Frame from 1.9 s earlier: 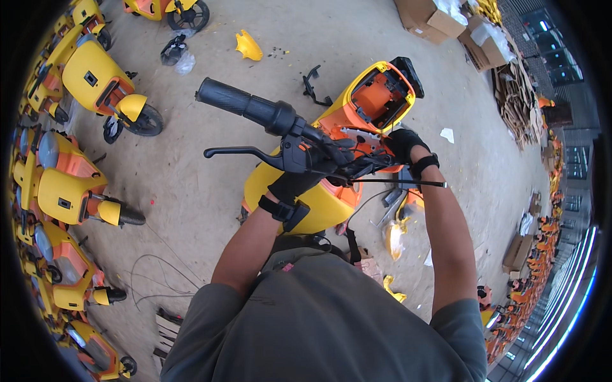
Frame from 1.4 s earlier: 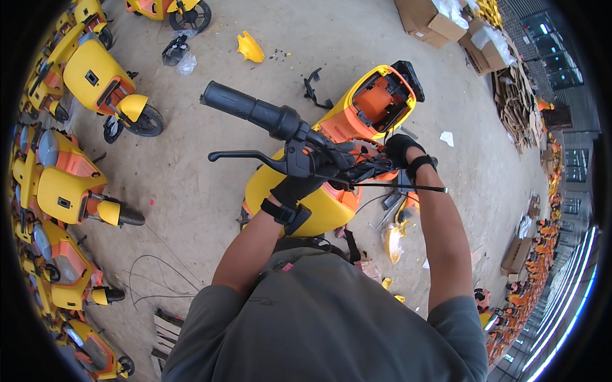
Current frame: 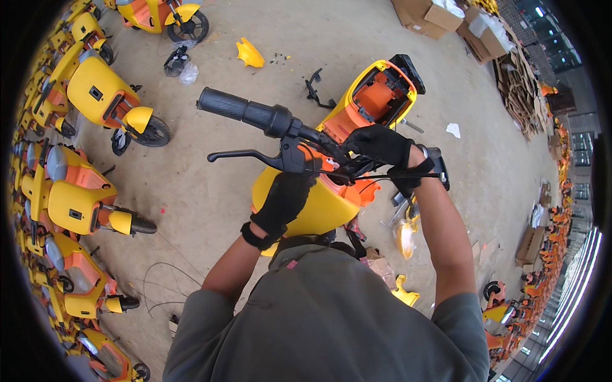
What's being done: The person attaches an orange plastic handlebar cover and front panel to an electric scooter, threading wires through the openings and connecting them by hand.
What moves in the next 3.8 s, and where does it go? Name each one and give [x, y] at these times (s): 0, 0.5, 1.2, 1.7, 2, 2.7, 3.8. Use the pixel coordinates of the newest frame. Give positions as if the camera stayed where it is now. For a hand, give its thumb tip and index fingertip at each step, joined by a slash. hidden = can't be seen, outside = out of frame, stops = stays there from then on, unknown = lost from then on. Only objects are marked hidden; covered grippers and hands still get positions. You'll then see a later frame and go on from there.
black handlebar wire with red connector: hidden [314, 162] [294, 128] [353, 130] [349, 119] [341, 98] [347, 131]
black wire with mating plug: hidden [363, 116] [369, 120] [363, 131] [372, 129] [376, 116] [354, 135]
left hand: [311, 180]/[315, 163] [312, 230]/[321, 214] [310, 154]/[310, 117] [353, 132]/[356, 124] [341, 134]/[346, 128] [345, 115]/[348, 107] [344, 134]/[347, 129]
right hand: [351, 148]/[347, 147] [366, 130]/[358, 132] [379, 128]/[369, 122] [371, 139]/[361, 132] [374, 136]/[364, 127] [376, 135]/[369, 126] [358, 140]/[353, 136]

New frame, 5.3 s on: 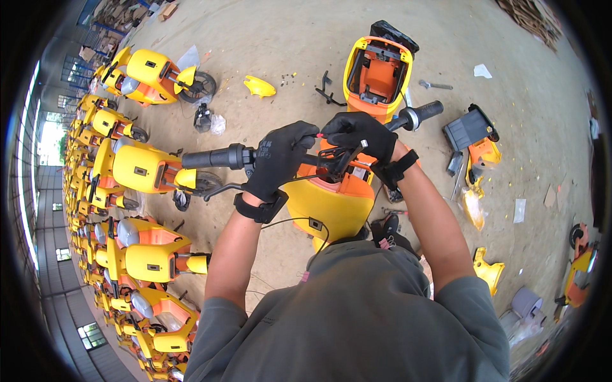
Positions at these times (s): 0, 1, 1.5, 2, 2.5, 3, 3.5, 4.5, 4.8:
left hand: [308, 141]/[314, 132] [306, 139]/[311, 129] [305, 142]/[310, 131] [307, 143]/[312, 133] [308, 145]/[311, 136] [311, 148]/[313, 142] [314, 148]/[316, 144] [314, 147]/[314, 145] [315, 147]/[320, 138]
right hand: [331, 141]/[328, 136] [330, 140]/[328, 137] [331, 136]/[329, 141] [330, 136]/[330, 142] [330, 138]/[330, 144] [331, 141]/[333, 148] stops

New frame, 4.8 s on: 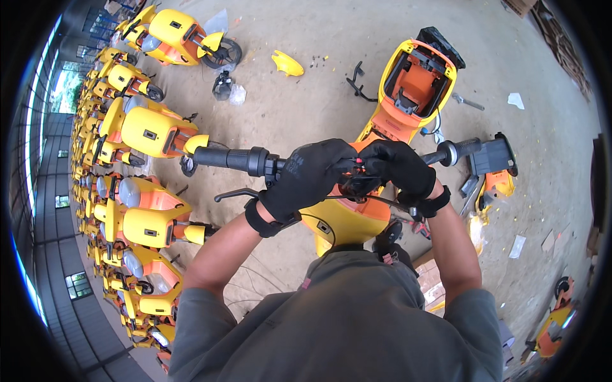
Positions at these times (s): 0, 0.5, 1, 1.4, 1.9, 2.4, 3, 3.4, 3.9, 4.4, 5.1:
black handlebar wire with red connector: [355, 160] [352, 161] [338, 158] [347, 158] [347, 158] [346, 163] [342, 164] [342, 163] [342, 163] [342, 162] [349, 166]
left hand: [345, 164]/[351, 155] [339, 167]/[351, 154] [329, 167]/[345, 160] [332, 168]/[344, 163] [332, 162]/[341, 161] [332, 165]/[337, 164] [328, 166]/[336, 162] [329, 165]/[336, 162] [334, 164]/[335, 163] [332, 165]/[340, 160] [339, 166]/[344, 163]

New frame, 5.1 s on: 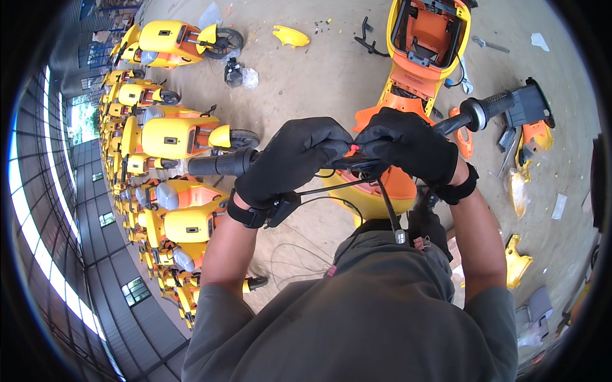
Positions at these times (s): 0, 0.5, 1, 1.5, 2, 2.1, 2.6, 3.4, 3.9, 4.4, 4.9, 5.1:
black handlebar wire with red connector: [352, 148] [353, 147] [355, 147] [357, 146] [362, 143] [363, 144] [361, 136] [348, 127] [348, 148] stops
black wire with mating plug: [360, 148] [360, 147] [361, 146] [362, 145] [369, 143] [369, 144] [366, 137] stops
left hand: [339, 149]/[346, 145] [341, 149]/[347, 146] [341, 148]/[345, 146] [343, 147]/[345, 147] [347, 145]/[346, 145] [350, 146]/[346, 146] [353, 138]/[350, 140] [323, 133]/[325, 121] [313, 149]/[302, 117] [325, 174]/[321, 144] [353, 194]/[339, 166] [350, 179]/[333, 153]
right hand: [376, 152]/[364, 140] [379, 149]/[364, 137] [373, 148]/[370, 141] [372, 146]/[373, 141] [378, 146]/[376, 144] [378, 146]/[376, 144] [376, 141]/[371, 137] [452, 177]/[447, 170] [440, 157]/[435, 155] [452, 182]/[448, 185] [449, 189]/[449, 188] [451, 190]/[451, 193]

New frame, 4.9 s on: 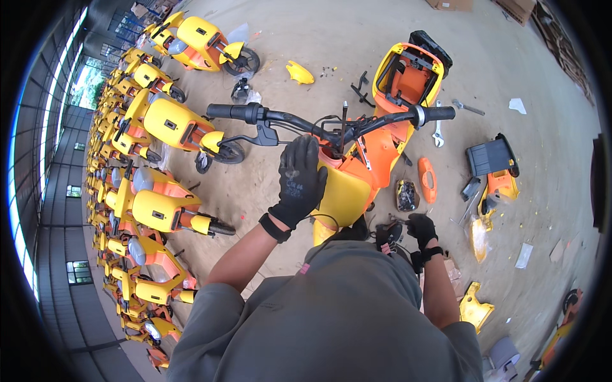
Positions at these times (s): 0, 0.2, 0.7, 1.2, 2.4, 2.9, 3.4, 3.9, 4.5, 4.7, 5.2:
orange plastic handlebar cover: [377, 156] [377, 156] [377, 156] [377, 156] [377, 156] [377, 152] [368, 140] [378, 128] [350, 85] [347, 81] [334, 77]
left hand: [321, 171]/[315, 140] [321, 156]/[313, 128] [311, 138]/[314, 116] [323, 169]/[315, 139] [304, 210]/[302, 199] [271, 237]/[267, 230] [268, 225]/[265, 217] [272, 216]/[269, 205] [285, 125]/[288, 111] [307, 84]/[313, 86] [306, 66]/[321, 71]
right hand: [408, 218]/[409, 218] [409, 217]/[409, 220] [414, 215]/[412, 222] [415, 218]/[413, 223] [407, 183]/[401, 192] [398, 172]/[392, 177] [396, 170]/[391, 173] [394, 163]/[392, 158] [380, 136]/[382, 132] [381, 133]/[382, 121] [373, 125]/[373, 106]

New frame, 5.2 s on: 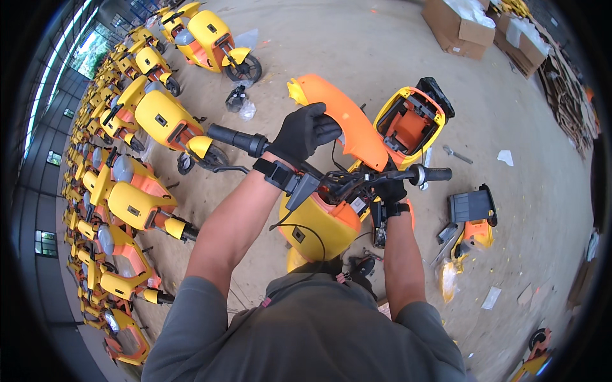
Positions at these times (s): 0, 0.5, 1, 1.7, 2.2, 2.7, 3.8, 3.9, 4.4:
orange plastic handlebar cover: [344, 118] [329, 98] [324, 108] [357, 108] [380, 108] [346, 132] [359, 137] [357, 138] [356, 143]
left hand: [320, 103]/[332, 110] [293, 112]/[308, 109] [335, 123]/[346, 116] [312, 119]/[329, 110] [316, 117]/[330, 110] [328, 137]/[328, 93] [304, 121]/[319, 107] [302, 126]/[317, 110] [297, 142]/[314, 113]
right hand: [368, 169]/[371, 150] [401, 194]/[392, 187] [439, 172]/[435, 160] [408, 141]/[411, 124] [384, 128]/[385, 122] [383, 124]/[384, 114] [406, 150]/[409, 128] [405, 152]/[409, 129] [405, 158]/[411, 133]

